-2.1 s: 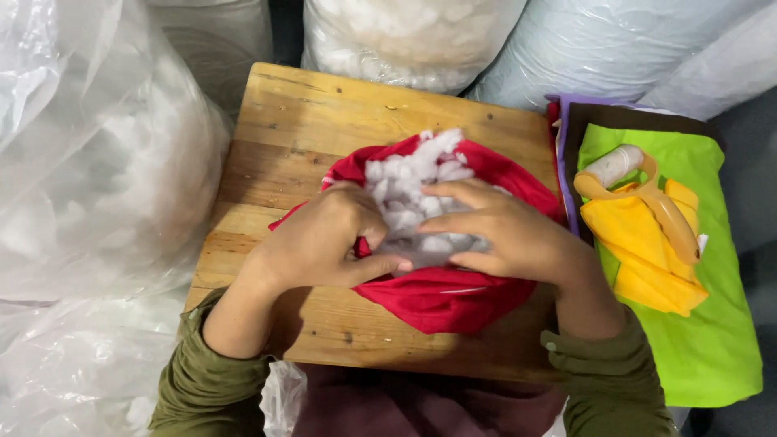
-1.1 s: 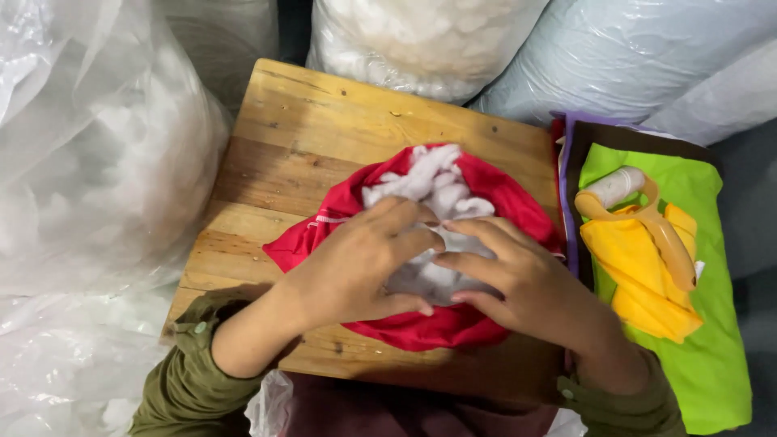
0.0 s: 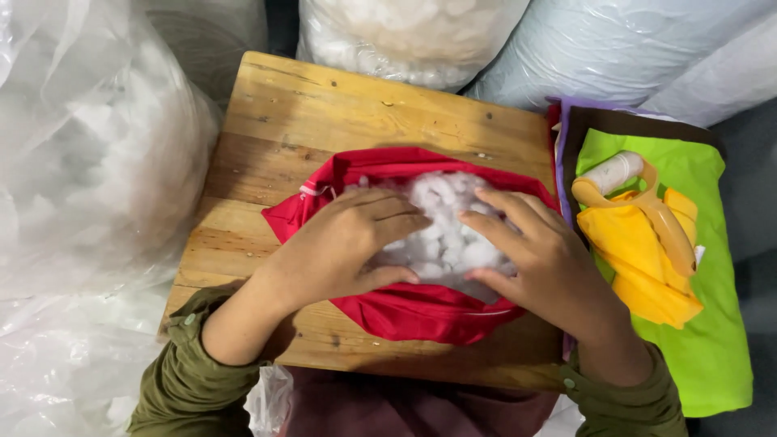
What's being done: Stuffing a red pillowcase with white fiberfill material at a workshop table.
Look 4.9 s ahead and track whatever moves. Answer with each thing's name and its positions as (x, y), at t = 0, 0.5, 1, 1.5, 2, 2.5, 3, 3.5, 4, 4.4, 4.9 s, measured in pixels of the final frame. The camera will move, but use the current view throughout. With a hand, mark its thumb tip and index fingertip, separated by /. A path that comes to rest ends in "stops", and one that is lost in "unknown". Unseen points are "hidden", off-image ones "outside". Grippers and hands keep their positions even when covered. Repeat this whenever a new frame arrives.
red pillowcase: (419, 245) (427, 244) (427, 244) (430, 245) (427, 246) (408, 226) stops
loose white fiberfill stuffing: (442, 231) (445, 225) (445, 225) (445, 225) (441, 231) (427, 218) (414, 243) stops
handful of white fiberfill: hidden hidden hidden hidden hidden hidden hidden hidden hidden (190, 370) (210, 357)
left hand: (421, 280)/(429, 224) (408, 294)/(392, 300) (393, 280)/(400, 283) (437, 315)/(431, 284) (372, 304)/(418, 246) (381, 273)/(407, 189) (392, 301)/(400, 282) outside/(161, 417) (120, 426)/(98, 383) (166, 371)/(122, 331) (199, 392)/(202, 356)
right hand: (468, 273)/(464, 216) (451, 340)/(452, 307) (460, 385)/(461, 339) (475, 302)/(470, 286) (445, 289)/(449, 216) (446, 287)/(427, 235) (447, 316)/(428, 294) outside (170, 405)/(122, 375) (190, 354)/(203, 315) (208, 397)/(207, 344)

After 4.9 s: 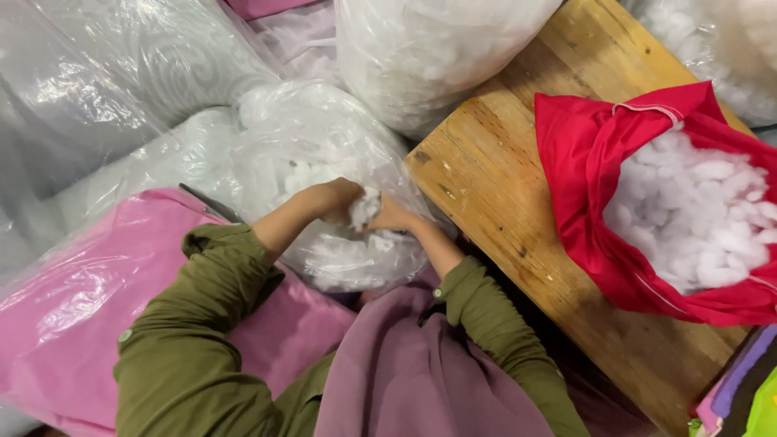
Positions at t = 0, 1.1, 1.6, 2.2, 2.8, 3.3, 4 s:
handful of white fiberfill: (364, 209) (389, 205) (471, 210) outside (721, 145) (690, 179) (732, 180)
left hand: (344, 227)/(355, 205) (284, 222)/(307, 192) (453, 337)/(513, 113) outside (723, 184)/(746, 147) (672, 178)/(680, 164) outside
right hand: (353, 235)/(364, 198) (404, 229)/(400, 182) (457, 233)/(477, 172) (741, 217)/outside (762, 230)/(773, 204) (720, 262)/(711, 240) (769, 234)/(758, 211)

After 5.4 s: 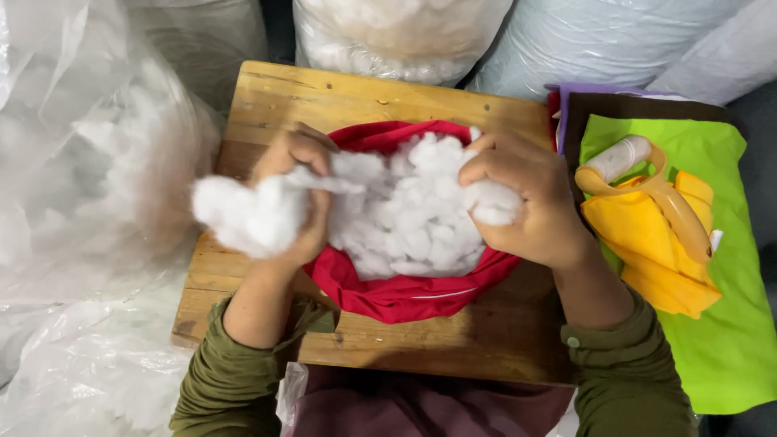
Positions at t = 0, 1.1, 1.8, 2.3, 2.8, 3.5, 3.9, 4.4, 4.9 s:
loose white fiberfill stuffing: (413, 218) (413, 218) (413, 218) (413, 218) (416, 211) (412, 196) (423, 195) (418, 203) (411, 209)
handful of white fiberfill: (279, 204) (399, 219) (400, 191) (418, 214) hidden hidden hidden hidden hidden
left hand: (326, 180)/(329, 172) (419, 219)/(378, 145) (368, 210)/(406, 174) (383, 227)/(430, 163) (399, 231)/(441, 177) (408, 248)/(418, 217) (398, 223)/(409, 188) (385, 226)/(390, 192) (379, 218)/(391, 198)
right hand: (470, 197)/(455, 189) (394, 297)/(378, 225) (416, 219)/(432, 206) (440, 213)/(416, 197) (446, 236)/(434, 213) (435, 226)/(427, 217) (455, 220)/(446, 200) (462, 246)/(443, 221) (445, 255)/(426, 230)

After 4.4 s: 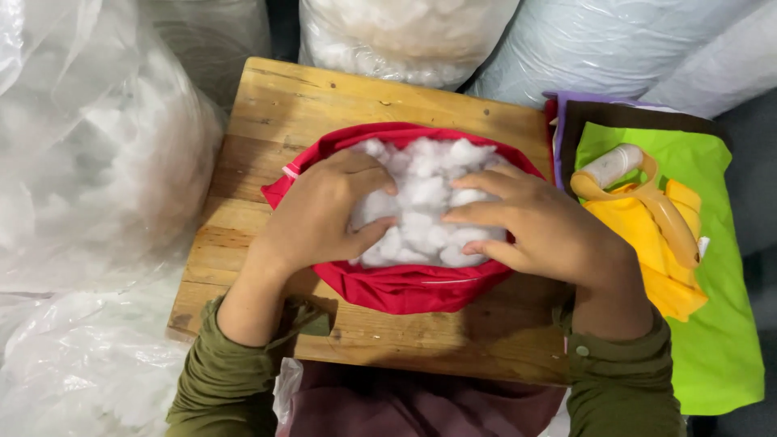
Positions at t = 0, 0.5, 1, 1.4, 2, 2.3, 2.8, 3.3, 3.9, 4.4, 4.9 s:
red pillowcase: (407, 218) (407, 218) (407, 218) (423, 227) (436, 217) (449, 207) (431, 196) (452, 221) (423, 240) (425, 225) (407, 230)
loose white fiberfill stuffing: (425, 203) (418, 208) (425, 209) (420, 210) (441, 203) (446, 182) (427, 181) (448, 207) (430, 220) (421, 207) (419, 218)
left hand: (391, 224)/(397, 191) (385, 217)/(397, 198) (397, 230)/(407, 179) (374, 172)/(365, 152) (315, 148)/(343, 137) (272, 117)/(283, 104) (266, 131)/(230, 103) (325, 152)/(322, 154) (347, 267)/(356, 210) (321, 175)/(338, 170) (366, 261)/(392, 180)
right hand: (466, 246)/(448, 222) (449, 255)/(431, 229) (455, 208)/(446, 185) (511, 180)/(505, 173) (594, 191)/(583, 170) (648, 168)/(631, 148) (650, 210)/(628, 145) (630, 152)/(598, 166) (523, 270)/(524, 228) (509, 280)/(507, 290) (473, 267)/(432, 180)

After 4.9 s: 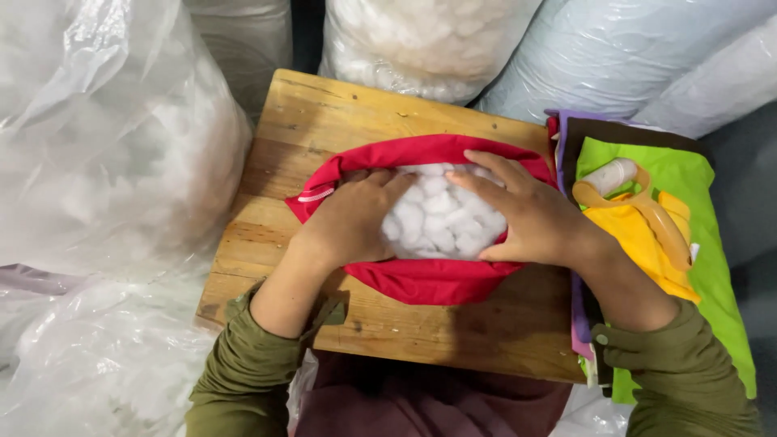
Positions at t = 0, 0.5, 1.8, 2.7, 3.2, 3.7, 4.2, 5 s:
red pillowcase: (431, 220) (442, 218) (443, 203) stops
handful of white fiberfill: hidden hidden outside (89, 114) (138, 50) (510, 180) (464, 165) (418, 150)
large clear plastic bag of fiberfill: (115, 140) (115, 140) (64, 144) (109, 142) stops
left hand: (387, 253)/(412, 179) (416, 290)/(421, 140) (127, 295)/(140, 303) (47, 318)/outside unknown
right hand: (488, 258)/(453, 176) (538, 271)/(483, 169) outside (110, 131)/(82, 96) outside (481, 137)/(487, 127) (525, 224)/(529, 205) (461, 195)/(458, 195)

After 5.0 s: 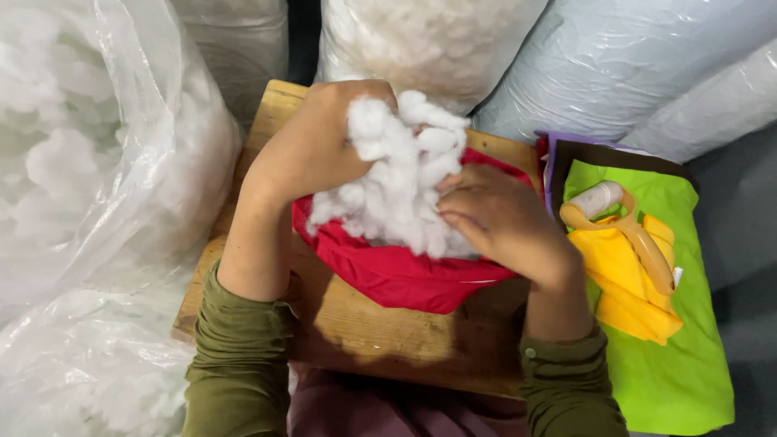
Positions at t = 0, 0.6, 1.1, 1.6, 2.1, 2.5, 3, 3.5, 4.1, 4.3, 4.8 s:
loose white fiberfill stuffing: (412, 227) (412, 227) (412, 227) (412, 227) (412, 227) (412, 227) (412, 227) (412, 227) (412, 207) stops
handful of white fiberfill: (401, 170) (418, 122) (476, 157) (389, 149) (414, 190) (391, 164) (406, 139) (485, 176) hidden hidden hidden
left hand: (370, 139)/(386, 134) (391, 123)/(402, 97) (454, 182)/(478, 141) (361, 129)/(375, 121) (387, 194)/(429, 160) (358, 166)/(374, 146) (406, 138)/(435, 87) (469, 189)/(496, 114) (395, 192)/(412, 166) (374, 175)/(378, 151) (376, 174)/(402, 182)
right hand: (443, 216)/(440, 216) (409, 231)/(392, 214) (459, 194)/(480, 156) (380, 194)/(374, 198) (419, 223)/(413, 200) (428, 188)/(420, 154) (424, 216)/(406, 187) (461, 191)/(478, 171) (431, 233)/(436, 221) (453, 224)/(439, 207) (411, 212)/(408, 214)

